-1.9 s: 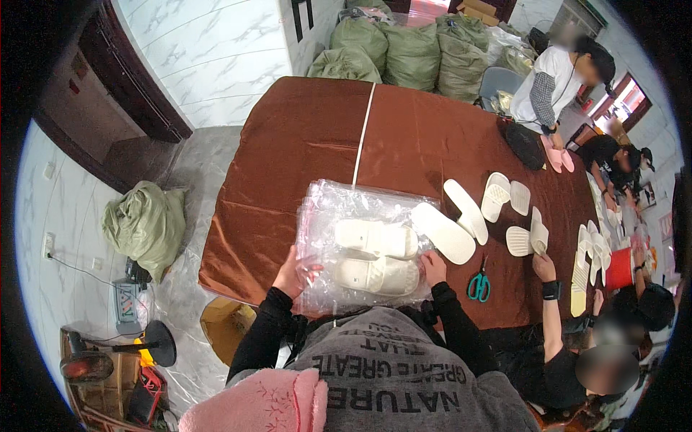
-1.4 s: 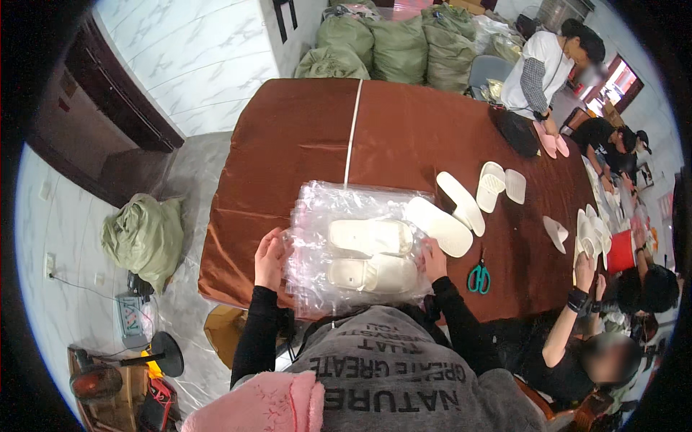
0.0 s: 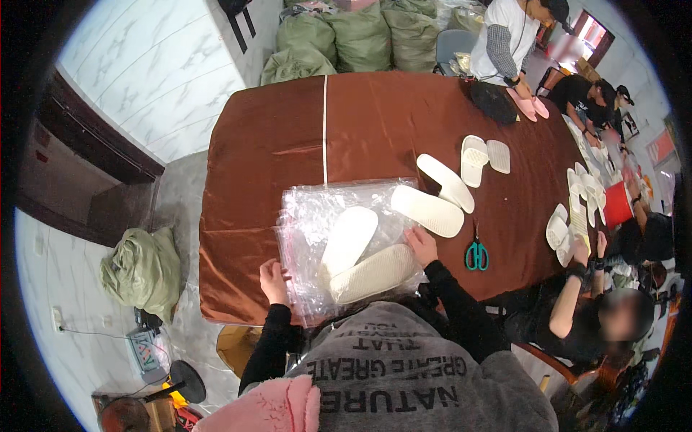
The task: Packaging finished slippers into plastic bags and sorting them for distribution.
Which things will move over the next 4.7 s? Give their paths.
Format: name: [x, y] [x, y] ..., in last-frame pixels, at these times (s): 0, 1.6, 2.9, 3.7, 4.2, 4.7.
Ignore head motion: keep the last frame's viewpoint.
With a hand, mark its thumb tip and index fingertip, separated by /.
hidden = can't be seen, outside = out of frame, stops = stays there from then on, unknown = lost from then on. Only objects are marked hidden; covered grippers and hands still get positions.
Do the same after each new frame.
pair of white slippers: [362, 259] [291, 275] [333, 253] [479, 196] [498, 194] [498, 194]
pair of white slippers: [435, 200] [435, 200] [446, 180] [545, 164] [551, 171] [551, 171]
teal-handled scissors: [476, 252] [476, 252] [476, 252] [476, 252] [478, 254] [462, 240]
left hand: [278, 263]/[277, 260] [246, 275]/[240, 267] [295, 261]/[291, 256] [454, 196]/[445, 192] [376, 277]/[371, 258] [422, 276]/[406, 254]
right hand: [414, 228]/[410, 232] [411, 229]/[414, 235] [450, 210]/[456, 191] [572, 143]/[572, 140] [475, 259]/[483, 241] [464, 236]/[465, 216]

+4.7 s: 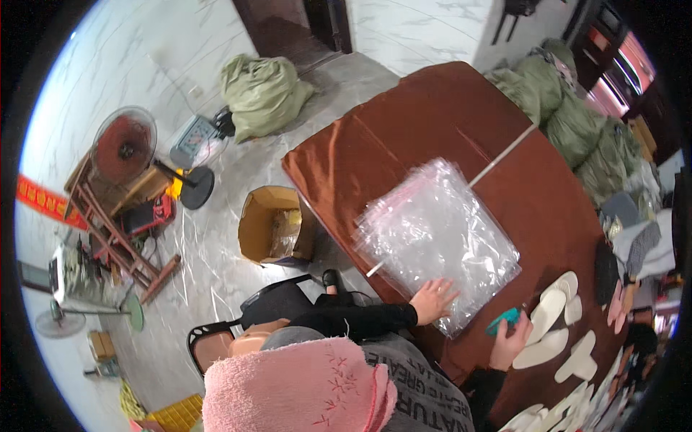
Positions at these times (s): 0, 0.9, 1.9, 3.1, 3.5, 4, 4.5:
teal-handled scissors: [505, 321] hidden [460, 282] stops
open cardboard box: [276, 226] [276, 226] [239, 234] [244, 224] [245, 242] stops
left hand: [448, 315]/[457, 289] [289, 309]/[287, 310] [258, 263]/[259, 263] [220, 180]/[222, 184] [240, 100]/[240, 99] [258, 90]/[257, 88] [249, 88]/[247, 86]
right hand: [504, 322]/[520, 311] [388, 230]/[388, 219] [369, 194]/[372, 184] [272, 69]/[273, 65] [268, 59]/[269, 57] [258, 77]/[254, 79] [280, 62]/[279, 64]

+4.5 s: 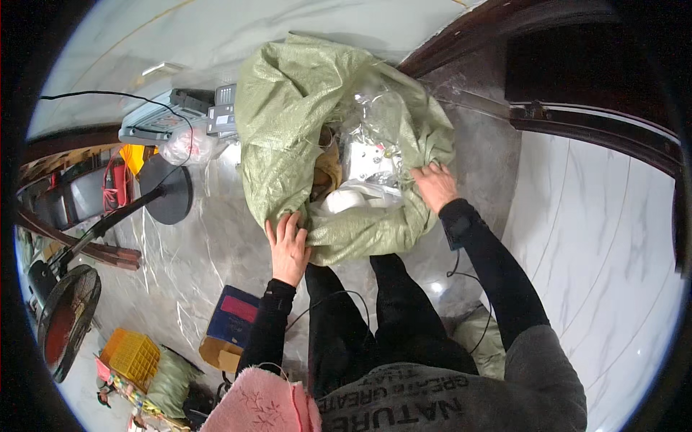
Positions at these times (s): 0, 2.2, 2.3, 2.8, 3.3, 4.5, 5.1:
green woven sack: [344, 151] [328, 179] stops
left hand: [304, 248]/[302, 235] [470, 330]/[468, 325] [487, 319]/[485, 314] [493, 304]/[491, 300] [499, 296]/[497, 290] [498, 348]/[499, 344] [504, 342]/[505, 338]
right hand: [423, 181]/[419, 172] [325, 242]/[314, 242] [304, 285]/[295, 285] [356, 367]/[349, 367] [409, 415]/[406, 416] [468, 401]/[463, 408] [469, 398]/[462, 405]

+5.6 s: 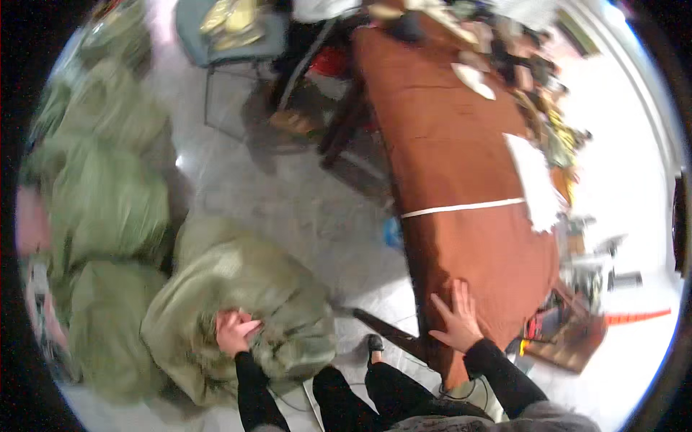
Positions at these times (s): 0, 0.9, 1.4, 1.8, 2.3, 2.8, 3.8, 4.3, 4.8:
frayed green woven sack: [240, 311] [240, 311] [240, 311] [240, 311] [240, 311] [240, 311] [240, 311] [224, 328] [230, 328]
pink towel: [236, 323] [404, 401] [518, 414] [585, 390] [559, 188] [538, 198] stops
left hand: [251, 322]/[244, 322] [483, 374]/[481, 367] [523, 359]/[522, 356] [533, 342]/[530, 338] [619, 371]/[620, 372] unknown
right hand: [433, 333]/[436, 296] [589, 360]/[584, 353] [608, 343]/[607, 334] [615, 318]/[614, 310] [596, 199]/[593, 192] [530, 274]/[530, 264] [457, 270]/[456, 267] [381, 402]/[373, 398] [275, 253]/[270, 241]

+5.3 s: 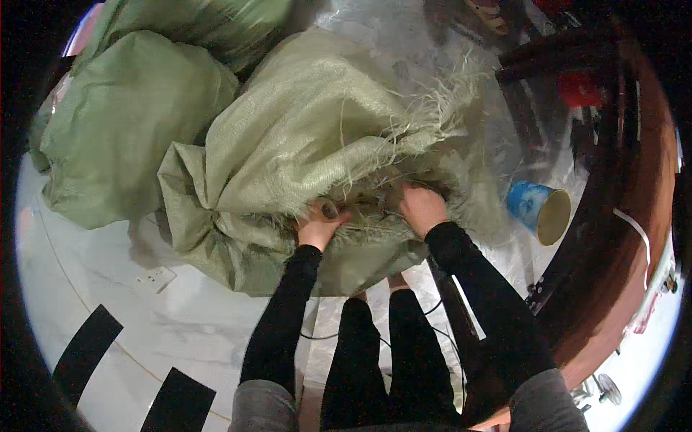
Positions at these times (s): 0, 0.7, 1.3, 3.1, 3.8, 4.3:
frayed green woven sack: [319, 173] [283, 162] [420, 255] stops
clear bag with white slippers: hidden hidden outside [541, 360] [580, 370] [584, 359]
left hand: [347, 215]/[317, 202] [295, 195]/[285, 186] outside [595, 373]/[602, 354] [602, 379]/[613, 345] [588, 348]/[595, 343]
right hand: [406, 207]/[410, 205] [334, 184]/[334, 167] outside unknown

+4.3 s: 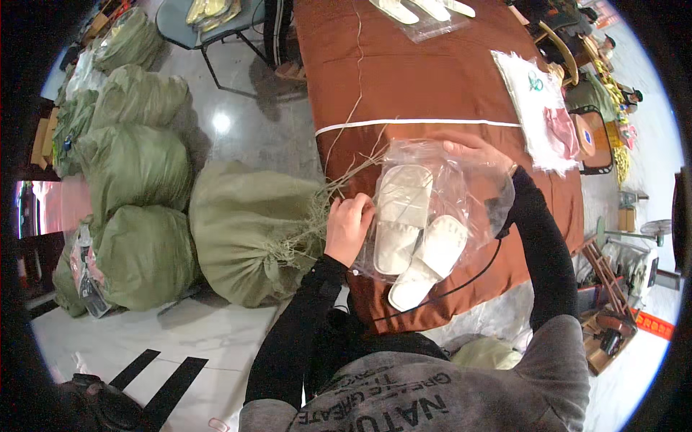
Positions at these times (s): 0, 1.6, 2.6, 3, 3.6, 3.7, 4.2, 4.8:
frayed green woven sack: [257, 234] [257, 234] [257, 234] [257, 234] [254, 222] [240, 222] [252, 244] [239, 235]
clear bag with white slippers: [430, 221] [489, 131] [418, 34] [394, 26] hidden hidden hidden hidden
left hand: [380, 209]/[376, 202] [358, 268]/[360, 261] [307, 292]/[305, 287] [289, 294]/[288, 291] [272, 246]/[273, 245] [245, 249]/[246, 246] [169, 285]/[167, 284] [213, 276]/[211, 273]
right hand: [455, 146]/[441, 142] [512, 107]/[504, 96] [526, 59]/[517, 53] [487, 84]/[488, 78] [286, 231]/[283, 230] [286, 234]/[284, 232] [275, 255]/[265, 245] [277, 279]/[273, 276]

